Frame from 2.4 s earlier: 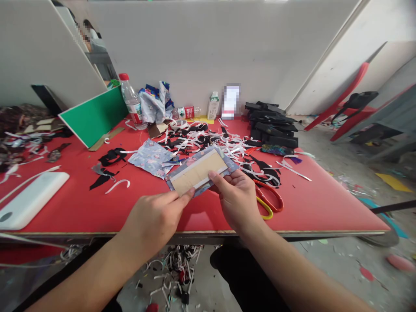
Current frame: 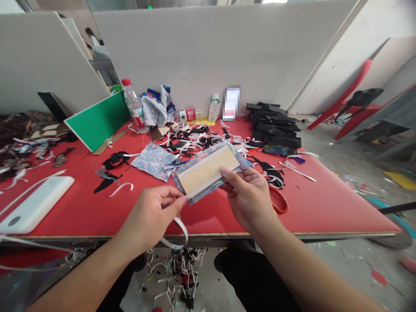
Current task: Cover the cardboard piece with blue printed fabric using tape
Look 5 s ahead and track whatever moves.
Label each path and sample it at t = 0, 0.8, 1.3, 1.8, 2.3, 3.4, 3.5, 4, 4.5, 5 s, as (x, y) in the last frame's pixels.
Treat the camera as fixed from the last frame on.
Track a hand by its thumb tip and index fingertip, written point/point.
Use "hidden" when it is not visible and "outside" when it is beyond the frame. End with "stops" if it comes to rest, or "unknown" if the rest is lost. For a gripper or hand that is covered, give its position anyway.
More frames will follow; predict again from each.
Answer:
cardboard piece with blue printed fabric: (209, 170) (199, 173) (196, 175) (202, 172) (202, 173) (211, 168) (211, 168) (206, 172) (211, 168) (217, 167)
thin white tape roll: (173, 231) (180, 241) (180, 243) (180, 239) (177, 241) (192, 238) (193, 238) (187, 237) (186, 230) (183, 224)
left hand: (189, 197)/(187, 202) (198, 202)/(198, 200) (198, 204)/(188, 213) (195, 199)/(185, 213) (195, 201)/(185, 213) (205, 198)/(197, 203) (206, 198)/(197, 204) (202, 199)/(193, 204) (196, 192)/(188, 198) (193, 191)/(187, 192)
right hand: (221, 166)/(223, 159) (203, 180)/(210, 163) (210, 172)/(202, 173) (218, 166)/(211, 171) (216, 165)/(210, 172) (222, 159)/(216, 162) (222, 159)/(217, 161) (207, 173)/(210, 163) (199, 181)/(198, 177) (195, 183)/(196, 178)

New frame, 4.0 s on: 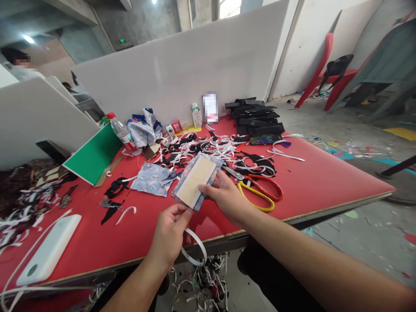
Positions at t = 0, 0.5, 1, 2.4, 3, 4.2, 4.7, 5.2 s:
cardboard piece with blue printed fabric: (196, 181) (200, 177) (205, 174) (203, 169) (194, 182) hidden (195, 224) (196, 211)
thin white tape roll: (192, 247) (190, 241) (187, 236) (159, 207) (165, 205) (173, 205) hidden hidden
left hand: (198, 207)/(194, 213) (191, 202)/(188, 209) (188, 202)/(185, 204) (172, 208)/(173, 186) (169, 213)/(174, 205) (162, 209)/(150, 182) (188, 196)/(184, 200) (190, 195)/(187, 200)
right hand: (195, 183)/(199, 171) (189, 192)/(190, 188) (187, 194)/(188, 189) (196, 186)/(194, 181) (195, 189)/(192, 189) unknown

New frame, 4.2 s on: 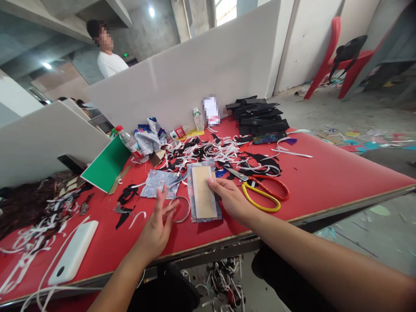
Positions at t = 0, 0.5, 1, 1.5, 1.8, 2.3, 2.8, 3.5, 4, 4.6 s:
cardboard piece with blue printed fabric: hidden (200, 227) (201, 215) (195, 206) (204, 199) (203, 199) (203, 200) (200, 218) (199, 224) (199, 222)
left hand: (170, 214)/(157, 189) (191, 201)/(188, 204) (194, 199)/(192, 204) (184, 193)/(183, 198) (194, 202)/(191, 203) (201, 198)/(201, 198) (204, 200)/(205, 201) (195, 196)/(195, 199) (192, 199)/(195, 212) (192, 200)/(196, 212)

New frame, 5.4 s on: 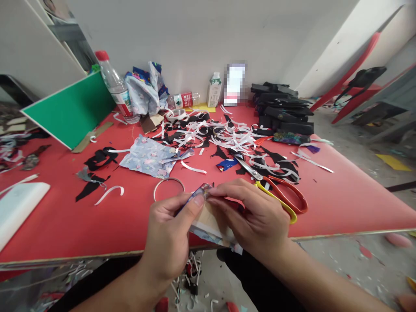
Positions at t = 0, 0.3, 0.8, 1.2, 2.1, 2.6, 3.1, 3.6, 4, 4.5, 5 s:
cardboard piece with blue printed fabric: (209, 218) (211, 217) (216, 216) (213, 213) (216, 217) (209, 205) (203, 189) (233, 207) (239, 207) (220, 195) (216, 193)
left hand: (205, 194)/(208, 205) (203, 196)/(210, 197) (211, 204)/(222, 204) (206, 196)/(211, 203) (217, 203)/(217, 214) (202, 191)/(201, 190) (176, 172)/(180, 180) (231, 225)/(227, 211) (241, 240)/(235, 208) (210, 189)/(206, 197) (204, 191)/(204, 202)
right hand: (213, 197)/(210, 198) (217, 194)/(213, 197) (220, 194)/(218, 199) (219, 192)/(218, 197) (217, 193)/(217, 198) (213, 193)/(211, 190) (223, 175)/(228, 158) (229, 176)/(240, 158) (231, 174)/(240, 154) (213, 193)/(213, 194) (211, 204)/(201, 203)

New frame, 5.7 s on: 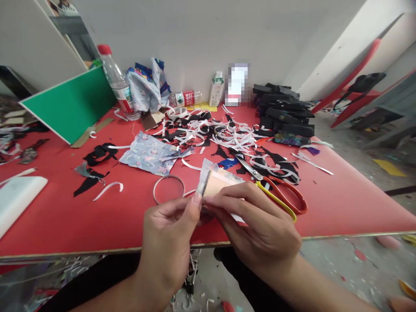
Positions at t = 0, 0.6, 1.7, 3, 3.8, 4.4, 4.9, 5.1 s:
cardboard piece with blue printed fabric: (221, 192) (221, 192) (220, 192) (200, 174) (206, 182) (200, 178) (201, 179) (198, 176)
left hand: (207, 194)/(208, 198) (205, 195)/(207, 200) (206, 197)/(212, 201) (154, 171)/(156, 171) (179, 204)/(176, 198) (175, 188)/(169, 188) (189, 197)/(176, 195) (181, 188)/(169, 195)
right hand: (214, 202)/(205, 203) (213, 203)/(206, 207) (215, 200)/(214, 207) (217, 196)/(210, 189) (218, 201)/(231, 194) (214, 189)/(224, 195) (219, 183)/(227, 189) (220, 186)/(222, 192)

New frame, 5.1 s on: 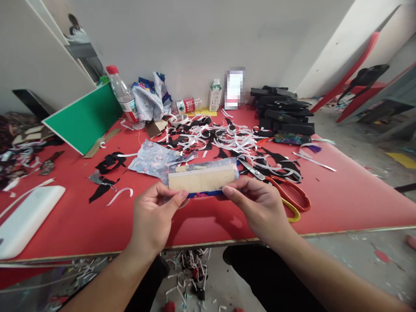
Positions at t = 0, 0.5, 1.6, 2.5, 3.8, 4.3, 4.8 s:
cardboard piece with blue printed fabric: (202, 179) (201, 180) (182, 189) (209, 222) (221, 197) (245, 174) (236, 186)
left hand: (186, 190)/(176, 197) (183, 187)/(172, 191) (202, 202)/(191, 176) (195, 190)/(194, 215) (216, 200)/(218, 218) (214, 211)/(202, 244) (211, 214)/(209, 222)
right hand: (222, 187)/(225, 193) (231, 174)/(222, 179) (220, 191)/(226, 198) (207, 206)/(203, 210) (221, 182)/(218, 191) (252, 158)/(243, 161) (238, 167)/(232, 172)

